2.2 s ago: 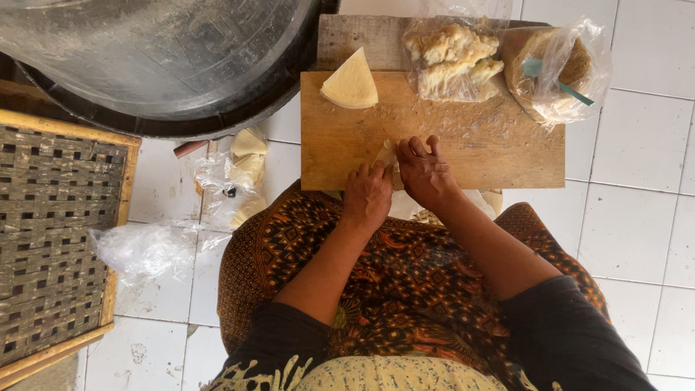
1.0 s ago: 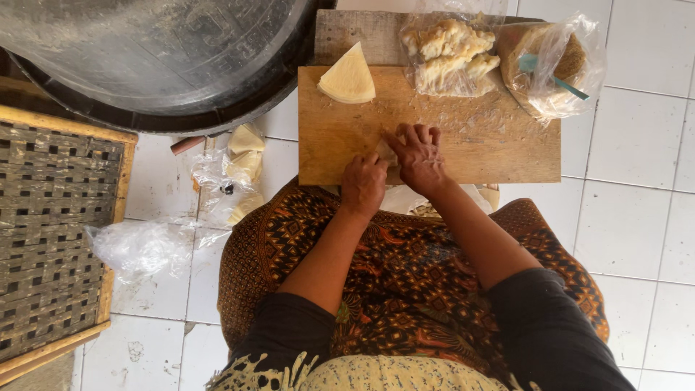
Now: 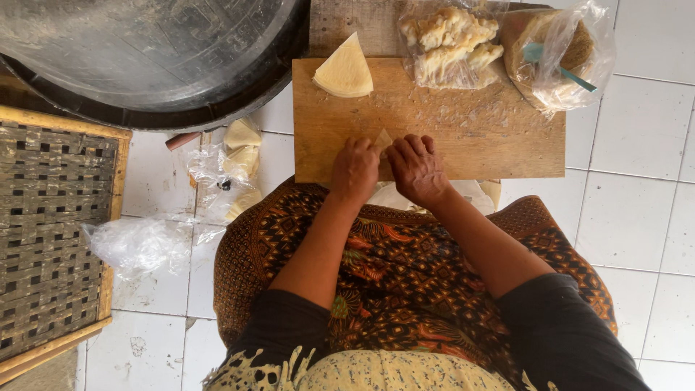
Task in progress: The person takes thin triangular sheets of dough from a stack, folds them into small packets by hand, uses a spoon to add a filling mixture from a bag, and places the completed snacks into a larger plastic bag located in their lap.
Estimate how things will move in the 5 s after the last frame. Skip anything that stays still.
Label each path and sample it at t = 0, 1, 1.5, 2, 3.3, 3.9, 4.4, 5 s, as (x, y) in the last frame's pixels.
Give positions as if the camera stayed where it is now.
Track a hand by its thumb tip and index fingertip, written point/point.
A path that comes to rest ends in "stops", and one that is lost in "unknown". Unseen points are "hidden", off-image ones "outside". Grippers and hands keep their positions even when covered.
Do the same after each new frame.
small rolled dough packet: (382, 146) (380, 134) (420, 165) hidden hidden hidden hidden hidden
left hand: (380, 152)/(373, 154) (364, 153)/(371, 123) (368, 205)/(375, 193) (404, 307)/(397, 302) (404, 256)/(400, 250) (396, 184)/(392, 178) (393, 182)/(382, 156) (388, 180)/(384, 154)
right hand: (398, 159)/(391, 151) (388, 148)/(387, 125) (420, 168)/(423, 157) (450, 258)/(447, 245) (596, 245)/(618, 239) (463, 134)/(438, 116) (478, 149)/(448, 122) (458, 141)/(432, 123)

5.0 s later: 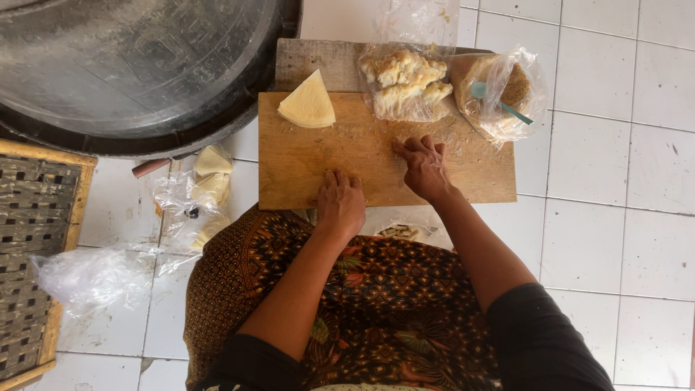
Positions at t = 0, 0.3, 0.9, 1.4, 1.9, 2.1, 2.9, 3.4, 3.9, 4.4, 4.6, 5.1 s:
small stack of triangular dough sheets: hidden hidden hidden hidden (316, 93) (329, 84) (367, 171) (317, 155) (357, 174) (355, 165) (343, 163) (344, 163)
thin triangular dough sheet: hidden hidden hidden hidden hidden hidden (369, 179) (364, 166) (380, 171) stops
thin triangular dough sheet: hidden hidden hidden hidden hidden hidden hidden hidden hidden (407, 142) (413, 164) (420, 169)
left hand: (354, 197)/(350, 173) (357, 195)/(353, 172) (366, 197)/(354, 175) (359, 193)/(350, 178) (357, 189)/(347, 177) (354, 186)/(345, 175) (369, 171)/(374, 171) (318, 153)/(318, 147) (336, 156)/(360, 164) (348, 164)/(352, 162) (339, 157)/(344, 157) (341, 158)/(346, 152)
right hand: (418, 161)/(394, 145) (406, 163)/(378, 148) (446, 177)/(425, 159) (349, 139)/(341, 126) (322, 93)/(316, 80) (335, 76)/(335, 60) (388, 170)/(384, 149) (368, 186)/(360, 166) (365, 179)/(364, 165) (433, 137)/(436, 141) (419, 160)/(409, 165) (424, 156)/(417, 156)

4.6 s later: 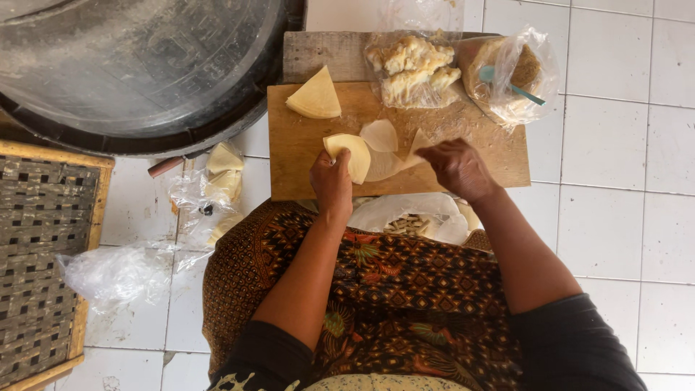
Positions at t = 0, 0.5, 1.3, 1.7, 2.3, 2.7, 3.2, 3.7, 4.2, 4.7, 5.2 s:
small stack of triangular dough sheets: (350, 154) (350, 154) (351, 154) (360, 155) (389, 161) (413, 170) (411, 174) (394, 158) (394, 164) (401, 169) (302, 148)
thin triangular dough sheet: (419, 151) (423, 156) (430, 163) stops
thin triangular dough sheet: (379, 135) (379, 135) (379, 127) (465, 116) (463, 145) stops
thin triangular dough sheet: hidden hidden hidden hidden hidden hidden hidden (506, 145) (483, 164) (494, 172) (494, 172)
left hand: (345, 148)/(350, 148) (347, 148)/(352, 143) (348, 148)/(352, 148) (359, 149)/(362, 148) (389, 158)/(391, 155) (396, 151)/(412, 166) (416, 168)/(417, 170) (387, 152)/(391, 153) (390, 154)/(392, 153) (403, 162)/(404, 165) (287, 138)/(293, 135)
right hand: (426, 148)/(416, 154) (431, 144)/(424, 144) (394, 122)/(387, 111) (476, 117)/(474, 99) (490, 149)/(477, 142) (408, 184)/(416, 168) (427, 176)/(424, 170) (522, 146)/(515, 142) (490, 186)/(485, 164) (410, 181)/(417, 164) (392, 129)/(398, 125)

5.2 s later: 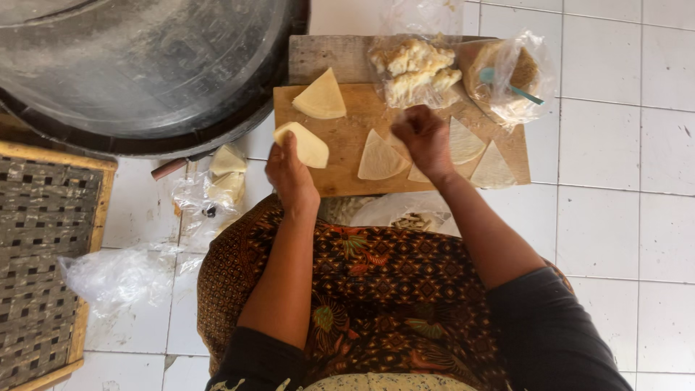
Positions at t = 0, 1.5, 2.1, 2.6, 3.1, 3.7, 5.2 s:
small stack of triangular dough sheets: (304, 144) (340, 154) (338, 153) (341, 153) (316, 153) (332, 155) (323, 96)
thin triangular dough sheet: (400, 142) (341, 149) stops
thin triangular dough sheet: hidden hidden (348, 150) (350, 156) (394, 106) (364, 124) (364, 124)
left hand: (289, 134)/(295, 132) (341, 149)/(345, 149) (338, 149)/(343, 147) (342, 148)/(346, 148) (305, 142)/(312, 142) (334, 147)/(338, 148) (315, 94)/(316, 88)
right hand: (392, 126)/(397, 122) (354, 151)/(351, 147) (357, 152)/(354, 148) (355, 150)/(352, 148) (389, 108)/(385, 109) (343, 175)/(345, 153) (459, 116)/(441, 85)

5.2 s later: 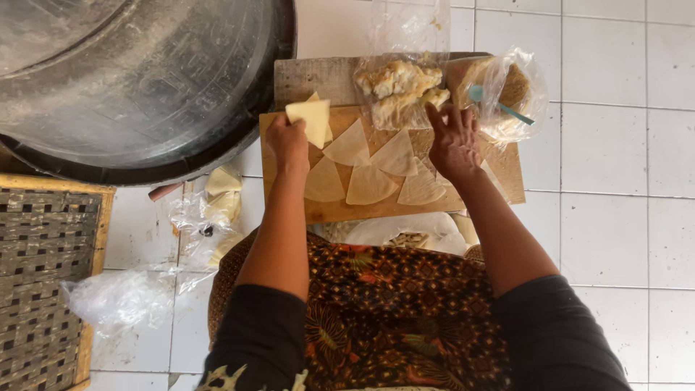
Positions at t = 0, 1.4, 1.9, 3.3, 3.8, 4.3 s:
left hand: (303, 118)/(303, 112) (395, 193)/(397, 173) (396, 192)/(396, 173) (437, 209)/(444, 189) (462, 222)/(465, 198) (454, 218)/(462, 199)
right hand: (447, 133)/(427, 104) (424, 158)/(415, 139) (430, 155)/(405, 144) (471, 164)/(447, 166) (501, 203)/(476, 173) (509, 186)/(487, 166)

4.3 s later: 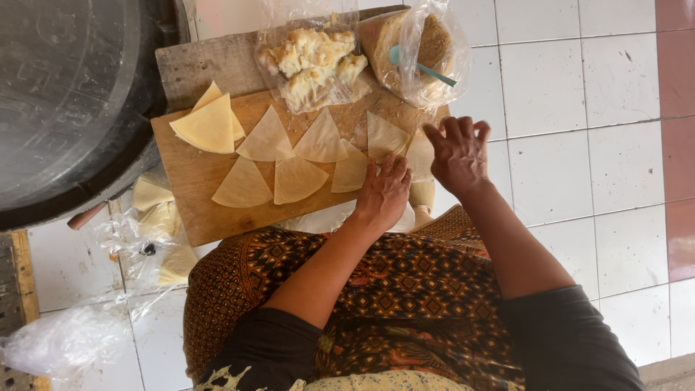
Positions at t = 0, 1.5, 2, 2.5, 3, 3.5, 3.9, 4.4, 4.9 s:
teal plastic spoon: (421, 68) (421, 68) (421, 68) (421, 68) (421, 68) (421, 68) (413, 57) (418, 69) (448, 78)
left hand: (398, 192)/(406, 169) (361, 202)/(358, 181) (359, 201)/(358, 183) (358, 202)/(358, 179) (357, 202)/(356, 190) (356, 201)/(352, 192) (353, 196)/(351, 187) (325, 173)/(317, 159) (335, 221)/(331, 215)
right hand: (451, 145)/(425, 127) (381, 154)/(355, 141) (382, 169)/(359, 145) (391, 172)/(356, 156) (399, 181)/(379, 174) (445, 124)/(461, 100) (428, 66)/(431, 60) (440, 78)/(434, 67) (469, 98)/(463, 87)

